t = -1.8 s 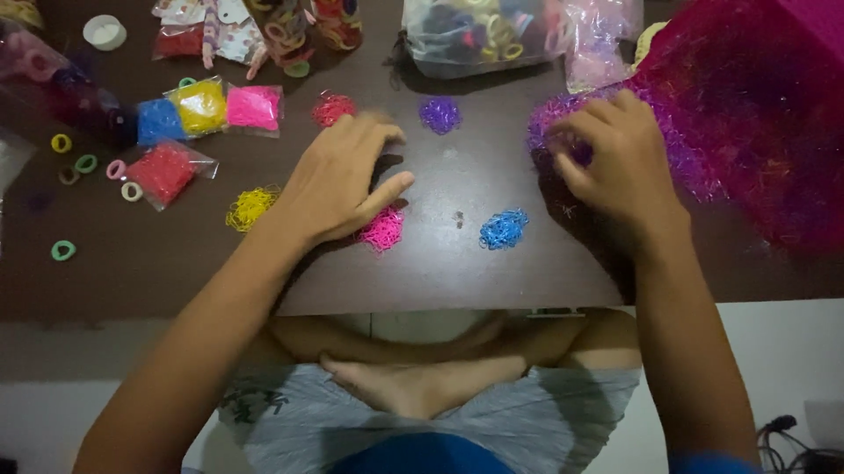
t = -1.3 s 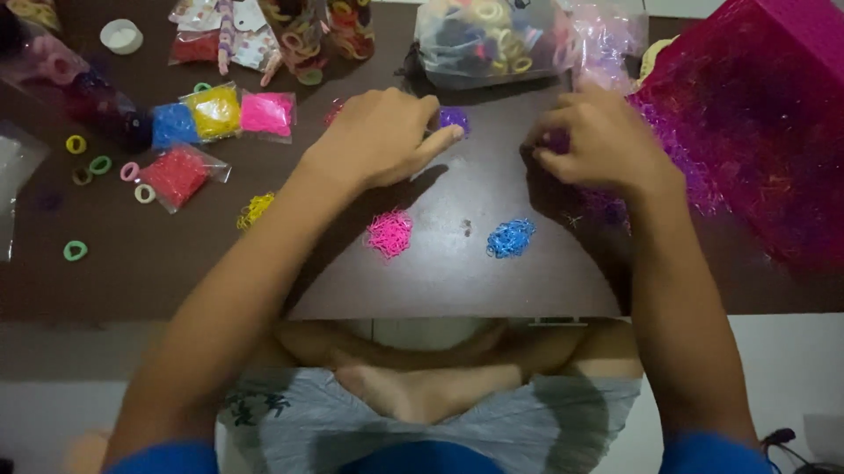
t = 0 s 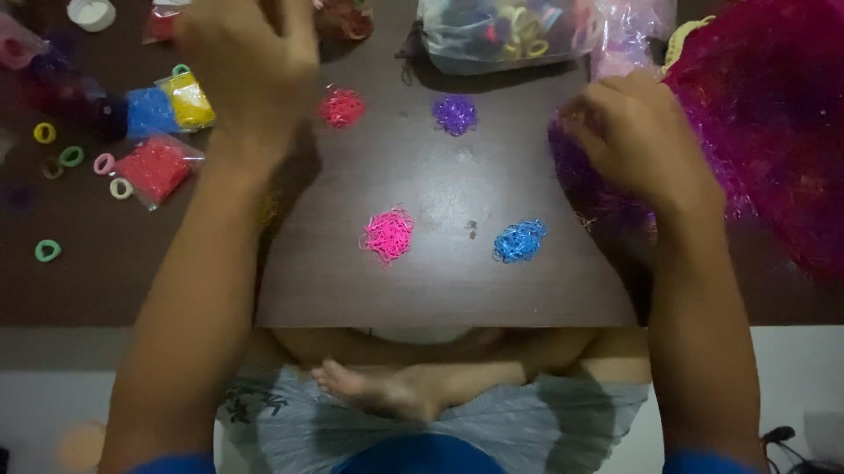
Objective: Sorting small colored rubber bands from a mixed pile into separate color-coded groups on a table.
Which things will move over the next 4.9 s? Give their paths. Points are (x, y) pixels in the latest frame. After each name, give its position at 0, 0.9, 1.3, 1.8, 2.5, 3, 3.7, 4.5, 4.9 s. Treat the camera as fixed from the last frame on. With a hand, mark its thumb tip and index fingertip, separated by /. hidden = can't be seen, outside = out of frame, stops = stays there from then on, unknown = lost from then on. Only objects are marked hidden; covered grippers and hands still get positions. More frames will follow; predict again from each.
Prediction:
small red rubber band: hidden hidden hidden hidden hidden hidden (528, 130) (492, 138) (431, 119)
left hand: outside/(281, 5) outside/(301, 7) outside/(329, 6) (361, 21)/(360, 13) (369, 28)/(365, 21) (381, 40)/(384, 16) (475, 141)/(474, 115) (479, 138)/(475, 130) (360, 78)/(351, 72)
right hand: (572, 127)/(574, 114) (562, 150)/(558, 133) (574, 128)/(577, 126) (607, 125)/(600, 113) (576, 127)/(577, 115) (577, 126)/(580, 115) (544, 131)/(539, 125) (528, 133)/(525, 135) (586, 96)/(574, 93)

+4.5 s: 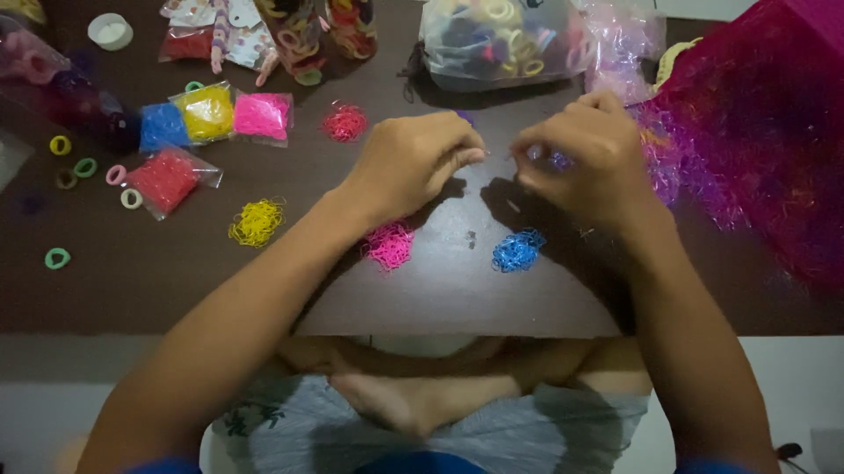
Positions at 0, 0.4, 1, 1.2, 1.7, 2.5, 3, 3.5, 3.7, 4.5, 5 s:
small red rubber band: (488, 154) (429, 137) (355, 116) (352, 117) hidden hidden hidden hidden hidden hidden hidden
small purple rubber band: hidden hidden hidden hidden hidden (544, 134) (511, 133) (482, 127) hidden hidden hidden
left hand: (475, 154)/(472, 147) (362, 100)/(354, 94) (342, 110)/(352, 98) (332, 113)/(345, 101) (345, 95)/(346, 84) (373, 98)/(373, 77) (384, 105)/(388, 83) (387, 109)/(393, 87) (391, 108)/(394, 91) (392, 115)/(396, 97) (395, 116)/(395, 98)
right hand: (522, 149)/(520, 150) (577, 114)/(565, 112) (572, 127)/(563, 120) (573, 127)/(566, 124) (575, 126)/(570, 118) (563, 136)/(559, 129) (534, 131)/(521, 130) (519, 124)/(495, 120) (615, 93)/(595, 81) (566, 127)/(566, 117) (573, 122)/(573, 111)

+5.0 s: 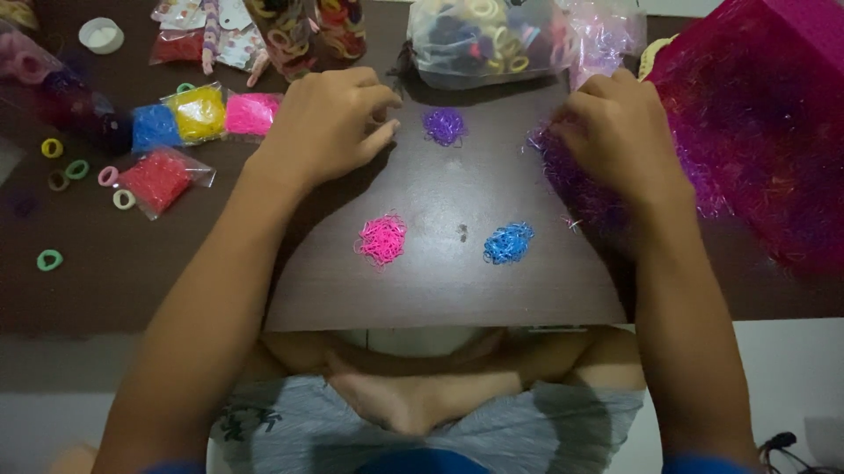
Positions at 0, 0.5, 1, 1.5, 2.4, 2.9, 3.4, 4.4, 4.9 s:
small pink rubber band: hidden hidden hidden hidden hidden hidden hidden (541, 171) (541, 151)
left hand: (388, 122)/(388, 104) (389, 121)/(392, 105) (389, 120)/(390, 104) (391, 123)/(392, 106) (393, 125)/(394, 109) (393, 125)/(393, 108) (390, 126)/(390, 109) (393, 131)/(394, 112) (401, 137)/(407, 123)
right hand: (563, 127)/(562, 115) (571, 124)/(565, 110) (562, 134)/(564, 120) (559, 126)/(566, 122) (559, 122)/(568, 119) (543, 184)/(532, 174) (541, 156)/(534, 143) (560, 174)/(549, 162) (556, 148)/(545, 141)

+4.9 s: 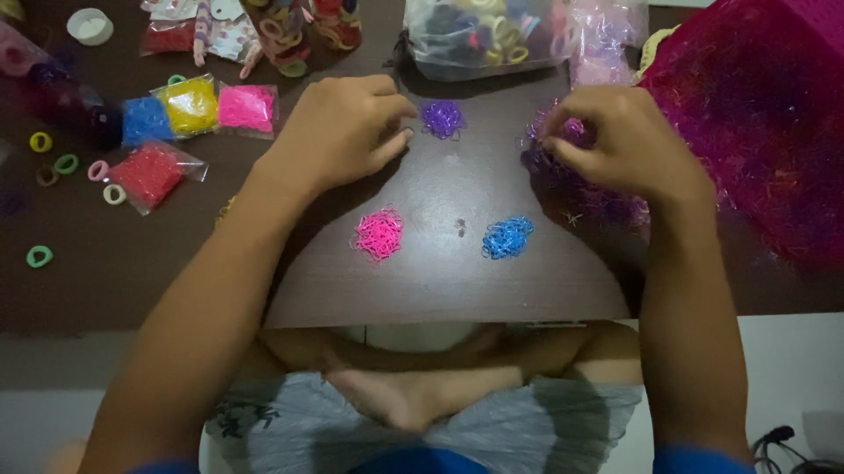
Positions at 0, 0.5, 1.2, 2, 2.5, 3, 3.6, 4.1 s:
small pink rubber band: (542, 144) (488, 169) (416, 184) (415, 187) (386, 212) hidden hidden hidden
left hand: (399, 130)/(406, 116) (479, 171)/(469, 166) (399, 188)/(403, 182) (398, 189)/(403, 183) (365, 209)/(367, 211) (385, 68)/(367, 71) stops
right hand: (557, 141)/(546, 133) (499, 170)/(494, 162) (546, 126)/(549, 118) (553, 139)/(547, 128) (558, 143)/(550, 128) (586, 116)/(572, 101) (583, 113)/(581, 113) (566, 130)/(567, 119)

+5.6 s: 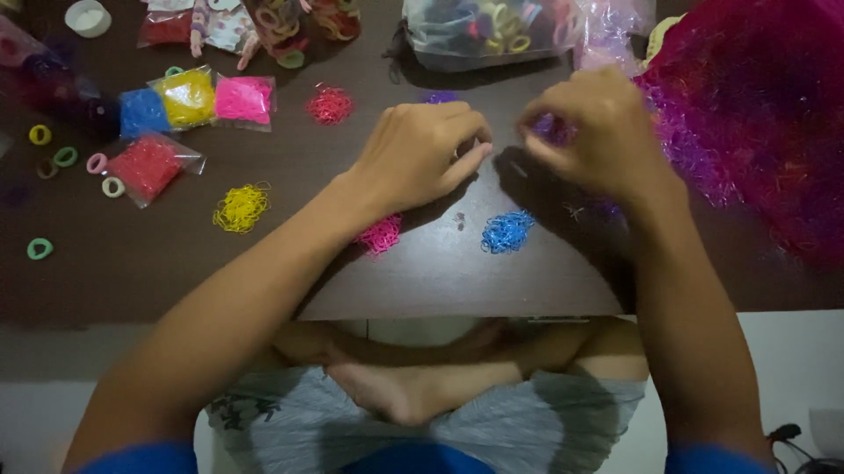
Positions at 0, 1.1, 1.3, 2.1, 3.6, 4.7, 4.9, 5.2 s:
small yellow rubber band: (491, 144) (244, 182) (241, 187) hidden hidden hidden hidden hidden
left hand: (482, 145)/(477, 140) (230, 183)/(227, 181) (226, 192)/(226, 186) (277, 213)/(275, 182) (434, 94)/(444, 59) (469, 129)/(471, 106) (475, 119)/(464, 117) (328, 68)/(325, 68)
right hand: (528, 128)/(527, 125) (499, 152)/(493, 143) (499, 151)/(504, 146) (611, 108)/(585, 106) (583, 101)/(573, 82) (502, 123)/(507, 116) (493, 116)/(502, 120) (549, 74)/(549, 77)

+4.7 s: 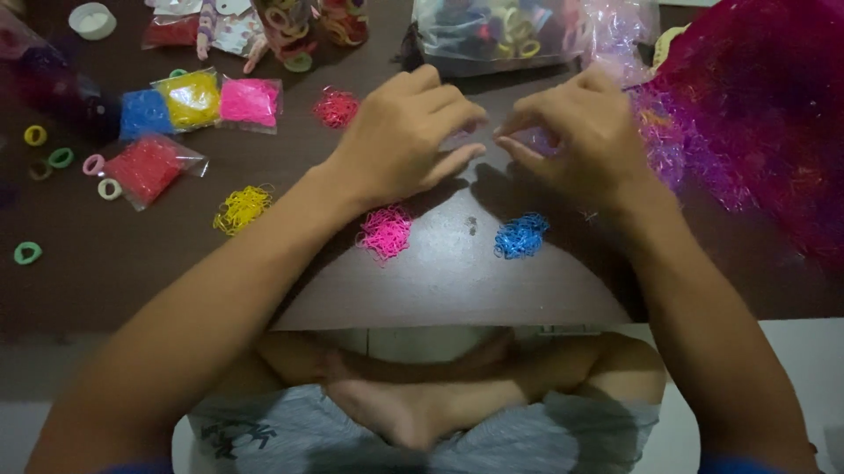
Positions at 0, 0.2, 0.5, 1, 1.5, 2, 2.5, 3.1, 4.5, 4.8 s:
small purple rubber band: hidden hidden hidden hidden (530, 134) (478, 124) (447, 105) hidden hidden hidden
left hand: (473, 140)/(476, 117) (479, 130)/(469, 128) (332, 79)/(329, 79) (356, 71)/(341, 53) (410, 85)/(407, 70) (471, 128)/(465, 121) (437, 103)/(440, 98) (432, 91)/(435, 71) stops
right hand: (505, 134)/(511, 127) (496, 127)/(505, 131) (550, 88)/(551, 90) (589, 95)/(579, 94) (543, 139)/(545, 126) (480, 120)/(490, 118) (586, 103)/(589, 98) (596, 131)/(578, 117) (561, 131)/(567, 122) (567, 130)/(565, 118)

